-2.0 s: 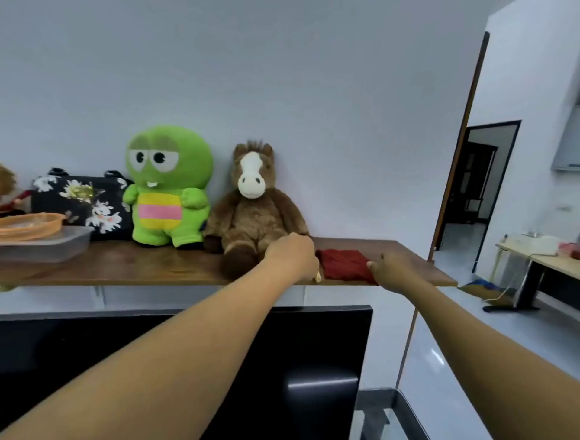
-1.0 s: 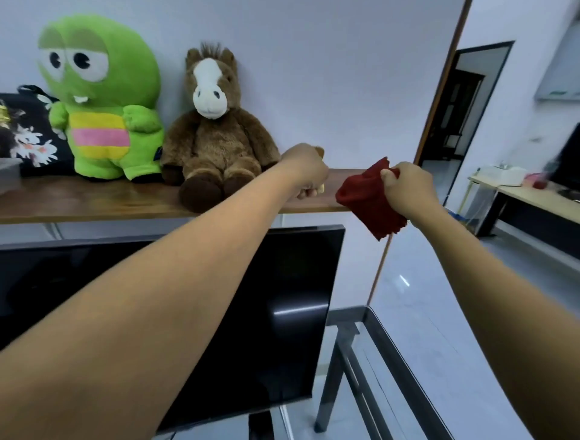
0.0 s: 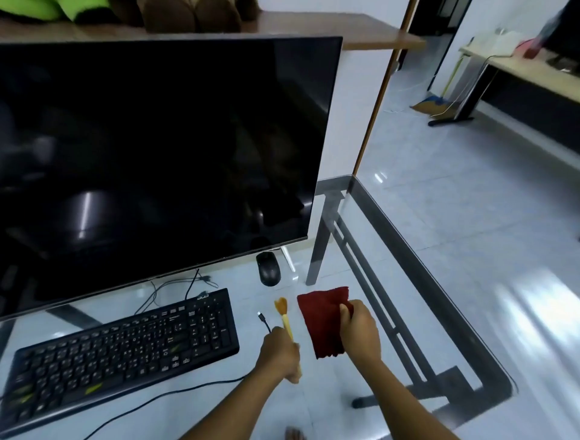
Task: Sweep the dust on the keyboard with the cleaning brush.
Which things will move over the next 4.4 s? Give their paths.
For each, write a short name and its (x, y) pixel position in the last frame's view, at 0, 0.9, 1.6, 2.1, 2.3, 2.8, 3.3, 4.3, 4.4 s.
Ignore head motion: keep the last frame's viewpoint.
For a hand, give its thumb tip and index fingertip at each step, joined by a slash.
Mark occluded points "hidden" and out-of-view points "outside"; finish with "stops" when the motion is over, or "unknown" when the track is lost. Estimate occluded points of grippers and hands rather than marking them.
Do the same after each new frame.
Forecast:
yellow-handled cleaning brush: (289, 336) (249, 304) (83, 341) (64, 376) (56, 380) (31, 352) (73, 365) (41, 357) (77, 334)
left hand: (301, 357)/(290, 351) (136, 331)/(136, 322) (2, 368)/(8, 348) (6, 372)/(13, 346) (6, 389)/(13, 349) (3, 391)/(12, 349) (7, 392)/(15, 349) (7, 378)/(12, 344) (11, 374)/(13, 345)
right hand: (345, 302)/(345, 307) (247, 307)/(247, 299) (81, 332)/(77, 332) (66, 361)/(57, 366) (62, 362)/(53, 368) (35, 344)/(21, 348) (73, 356)/(62, 361) (46, 351)/(32, 356) (75, 337)/(62, 340)

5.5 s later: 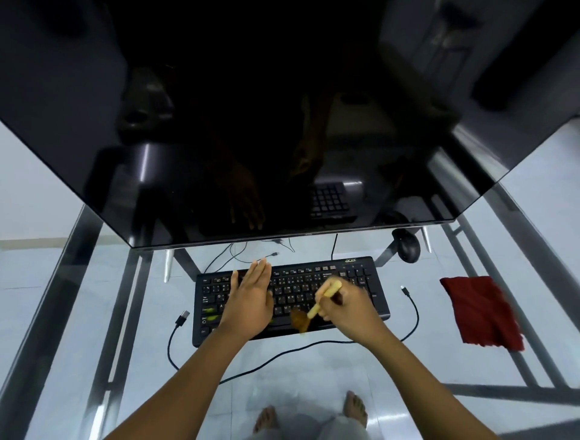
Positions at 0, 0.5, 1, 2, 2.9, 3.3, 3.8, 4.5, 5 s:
yellow-handled cleaning brush: (316, 307) (359, 263) (394, 278) (412, 284) (372, 276) (391, 284) (394, 297) (355, 271) (312, 292)
left hand: (268, 287)/(267, 257) (326, 310)/(309, 256) (336, 315)/(317, 257) (334, 325)/(318, 259) (330, 324)/(316, 260) (331, 323)/(317, 259) (331, 323)/(317, 259) (316, 319)/(305, 261) (275, 320)/(247, 270)
right hand: (324, 294)/(321, 298) (366, 262)/(361, 264) (401, 285)/(396, 281) (413, 286)/(410, 287) (379, 279)/(374, 275) (398, 284)/(396, 286) (404, 293)/(398, 296) (361, 277)/(350, 276) (321, 291)/(315, 293)

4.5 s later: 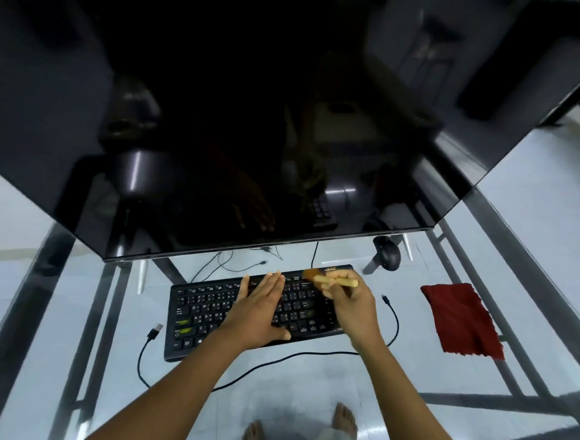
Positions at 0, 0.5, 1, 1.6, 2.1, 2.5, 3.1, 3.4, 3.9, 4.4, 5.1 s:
yellow-handled cleaning brush: (330, 279) (285, 302) (281, 298) (234, 288) (198, 279) (204, 293) (203, 314) (199, 318) (218, 270) (206, 272) (231, 273)
left hand: (291, 330)/(281, 270) (247, 332)/(221, 281) (178, 320)/(160, 295) (204, 349)/(164, 305) stops
right hand: (336, 285)/(325, 285) (294, 301)/(288, 303) (286, 291)/(281, 292) (236, 284)/(228, 288) (198, 278)/(190, 280) (210, 290)/(200, 293) (193, 306)/(200, 310) (188, 307)/(195, 312) (218, 263)/(213, 267) (208, 271)/(202, 273) (231, 272)/(224, 278)

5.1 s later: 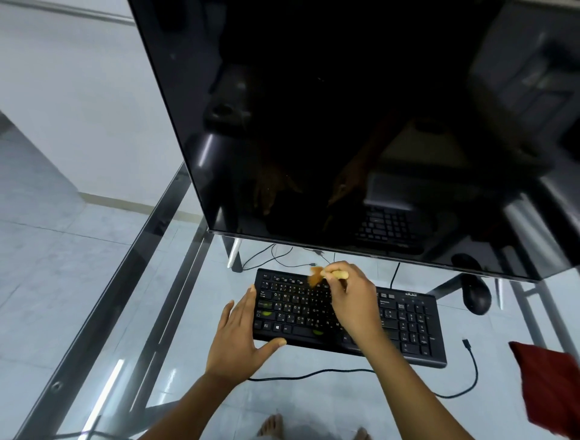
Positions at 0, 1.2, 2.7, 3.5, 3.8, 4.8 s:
yellow-handled cleaning brush: (328, 274) (383, 293) (358, 283) (392, 328) (418, 344) (445, 304)
left hand: (286, 337)/(256, 287) (332, 348)/(314, 278) (335, 349)/(316, 278) (356, 354)/(345, 285) (359, 355)/(346, 285) (386, 360)/(379, 292)
right hand: (328, 273)/(322, 276) (386, 296)/(381, 293) (363, 274)/(360, 278) (399, 325)/(393, 325) (422, 337)/(418, 338) (449, 304)/(445, 301)

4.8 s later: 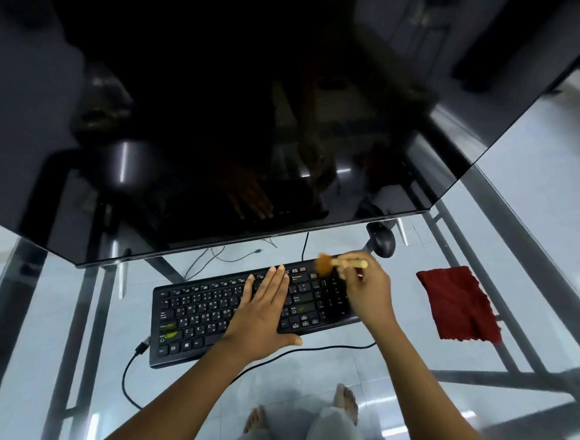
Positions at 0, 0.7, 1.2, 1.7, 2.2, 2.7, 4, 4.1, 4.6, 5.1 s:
yellow-handled cleaning brush: (342, 263) (362, 301) (330, 272) (279, 273) (237, 280) (183, 274) (219, 305) (213, 325) (216, 283) (259, 283)
left hand: (305, 335)/(285, 270) (309, 330)/(286, 270) (299, 330)/(270, 269) (252, 330)/(218, 277) (188, 350)/(145, 299) (187, 355)/(148, 306) (190, 359)/(144, 305) (190, 360)/(146, 306) (226, 326)/(182, 276) (253, 344)/(216, 279)
right hand: (346, 262)/(340, 260) (365, 284)/(367, 294) (337, 266)/(334, 269) (286, 264)/(283, 269) (241, 275)/(234, 280) (182, 272)/(171, 279) (224, 300)/(217, 304) (220, 310)/(214, 316) (223, 279)/(216, 282) (267, 275)/(265, 277)

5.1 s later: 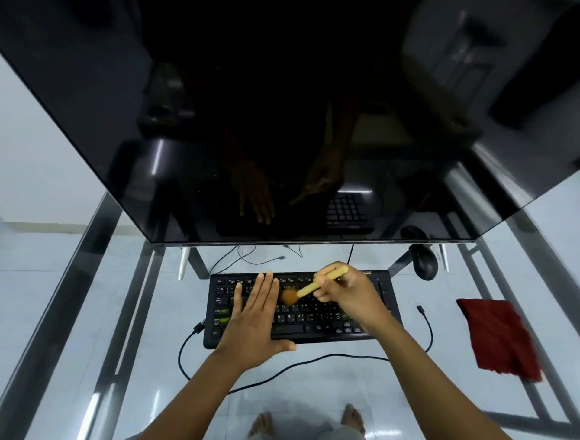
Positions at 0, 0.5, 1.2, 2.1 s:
yellow-handled cleaning brush: (314, 285) (324, 306) (336, 268) (394, 292)
left hand: (300, 342)/(273, 275) (298, 343)/(270, 275) (317, 340)/(288, 268) (355, 336)/(343, 267)
right hand: (322, 278)/(320, 280) (329, 296)/(326, 300) (339, 263)/(336, 265) (404, 288)/(400, 290)

